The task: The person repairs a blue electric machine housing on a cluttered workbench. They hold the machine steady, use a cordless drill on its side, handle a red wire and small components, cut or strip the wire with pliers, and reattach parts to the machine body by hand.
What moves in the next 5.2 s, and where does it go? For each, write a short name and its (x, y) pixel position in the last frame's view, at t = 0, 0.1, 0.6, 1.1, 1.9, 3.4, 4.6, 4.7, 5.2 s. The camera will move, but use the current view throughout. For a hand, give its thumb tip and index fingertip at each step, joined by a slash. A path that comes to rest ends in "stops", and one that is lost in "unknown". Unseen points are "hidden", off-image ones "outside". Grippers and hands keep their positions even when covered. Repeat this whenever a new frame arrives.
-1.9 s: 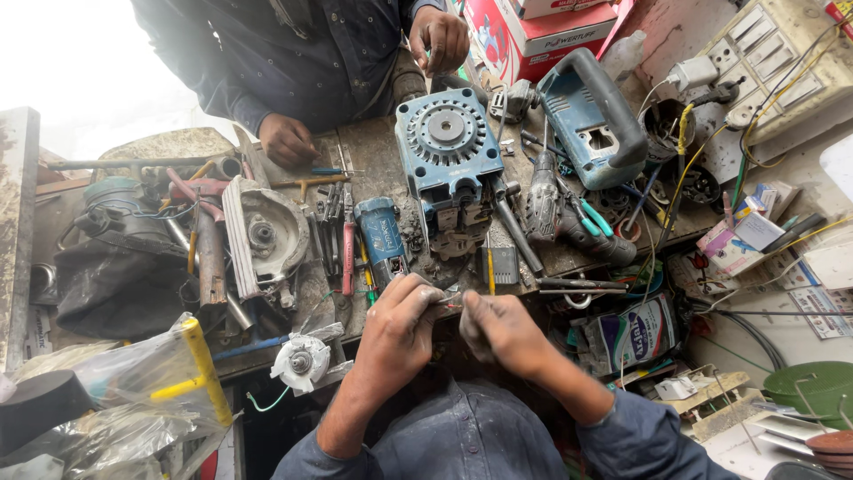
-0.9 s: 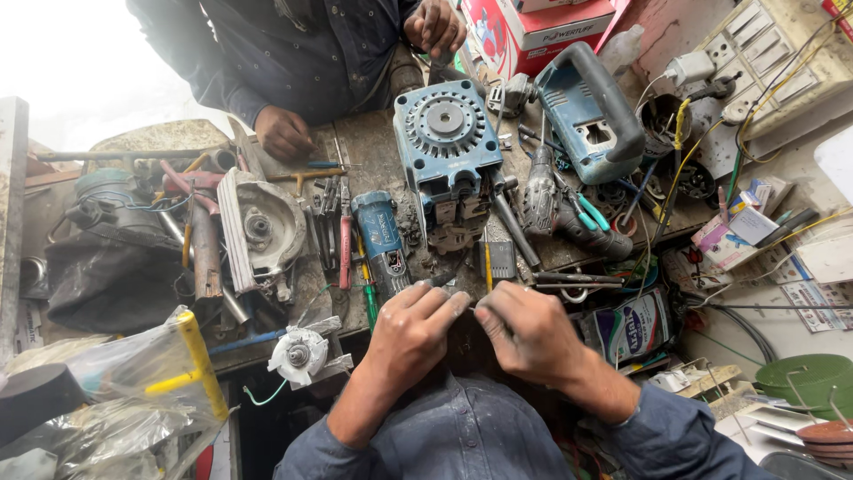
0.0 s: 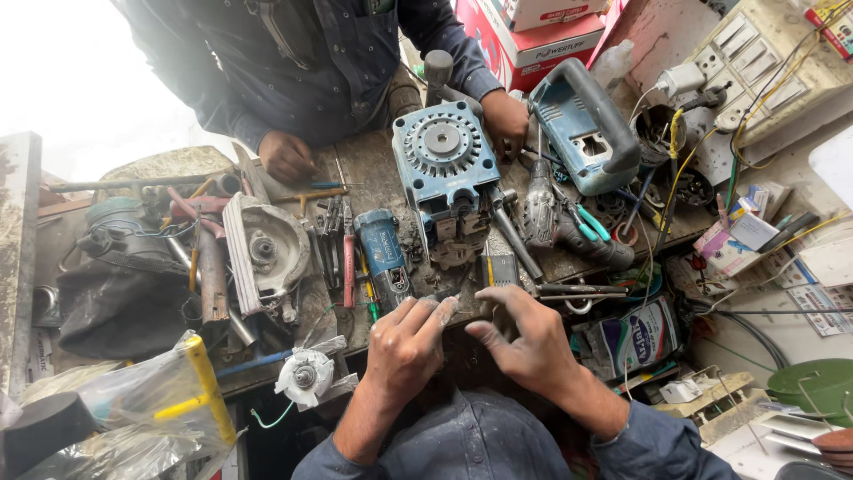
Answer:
short red and black wire: (453, 305) (461, 309) (465, 311) (467, 304) (460, 301) (425, 227) (435, 220) stops
left hand: (432, 329)/(451, 296) (433, 330)/(453, 296) (434, 325)/(450, 298) (446, 325)/(459, 298) (436, 314)/(447, 300) (422, 239)/(419, 230) (426, 243)/(433, 227) (427, 242)/(433, 226) (432, 233)/(431, 229)
right hand: (483, 317)/(484, 319) (481, 319)/(483, 319) (482, 321)/(481, 309) (474, 303)/(483, 295) (473, 303)/(470, 301) (419, 239)/(458, 227) (427, 244)/(456, 234) stops

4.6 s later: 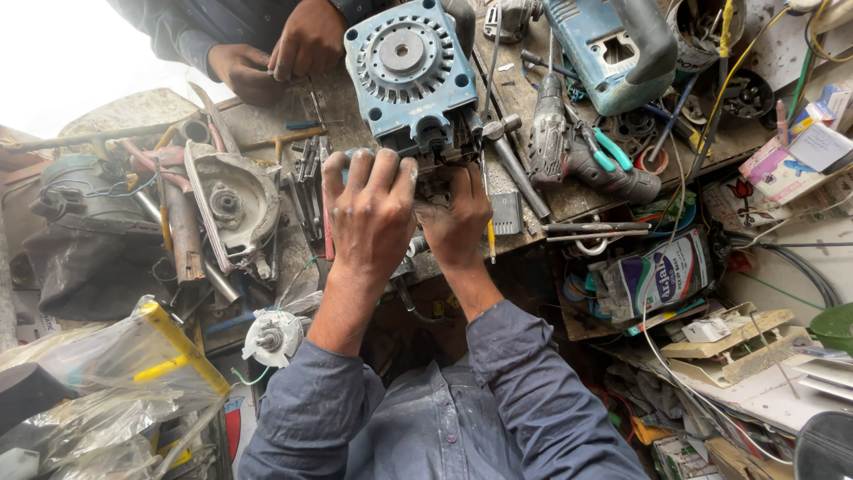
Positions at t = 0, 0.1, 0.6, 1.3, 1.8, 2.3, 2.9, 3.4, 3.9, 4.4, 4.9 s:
grey cordless drill: (556, 139) (556, 139) (556, 139) (556, 139) (550, 140) (555, 133) (560, 347) (501, 369) (494, 368) (494, 367) (479, 377)
left hand: (398, 183)/(405, 163) (400, 181)/(405, 162) (408, 170)/(406, 165) (402, 167)/(406, 161) (404, 169)/(408, 163) (403, 167)/(408, 163) (394, 173)/(403, 165) (399, 165)/(405, 163) stops
right hand: (405, 184)/(441, 170) (406, 184)/(442, 171) (403, 187)/(443, 172) (512, 177)/(517, 155) (575, 170)/(570, 116) (546, 171)/(579, 117) (528, 361)/(529, 339) (483, 388)/(485, 381) (476, 382)/(483, 365) (474, 382)/(482, 369) (465, 389)/(488, 349)

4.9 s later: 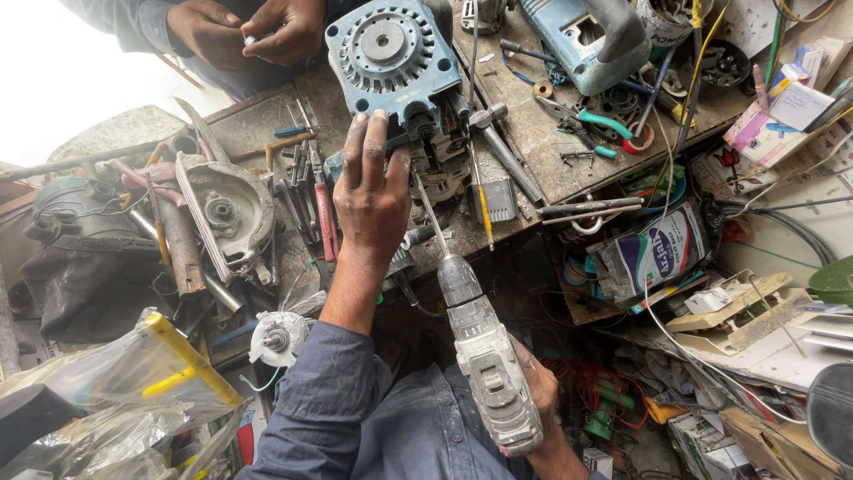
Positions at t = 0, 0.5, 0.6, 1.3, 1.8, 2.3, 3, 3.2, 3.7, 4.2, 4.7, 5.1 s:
grey cordless drill: (488, 360) (487, 359) (487, 357) (485, 352) (521, 357) (517, 347) (514, 346) (527, 346) (568, 366) (565, 349) (558, 345) (551, 340)
short red and black wire: hidden hidden hidden hidden (394, 144) (394, 149) (392, 156) (380, 168) (377, 171) (379, 176) (374, 165) (399, 168)
left hand: (392, 154)/(395, 154) (392, 154)/(395, 156) (392, 153)/(395, 155) (391, 160)/(396, 155) (380, 166)/(384, 145) (390, 170)/(394, 151) (396, 176)/(383, 153) (420, 202)/(407, 189) (429, 159)/(409, 173) (436, 165)/(416, 175) (409, 192)/(382, 178) (391, 177)/(390, 162)
right hand: (475, 375)/(494, 334) (478, 369)/(493, 333) (475, 371)/(495, 332) (491, 364)/(494, 335) (491, 380)/(509, 354) (493, 368)/(514, 330) (489, 369)/(514, 327) (499, 373)/(506, 346) (553, 377)/(541, 384) (554, 366)/(543, 372) (535, 359)/(533, 368) (522, 363)/(526, 344)

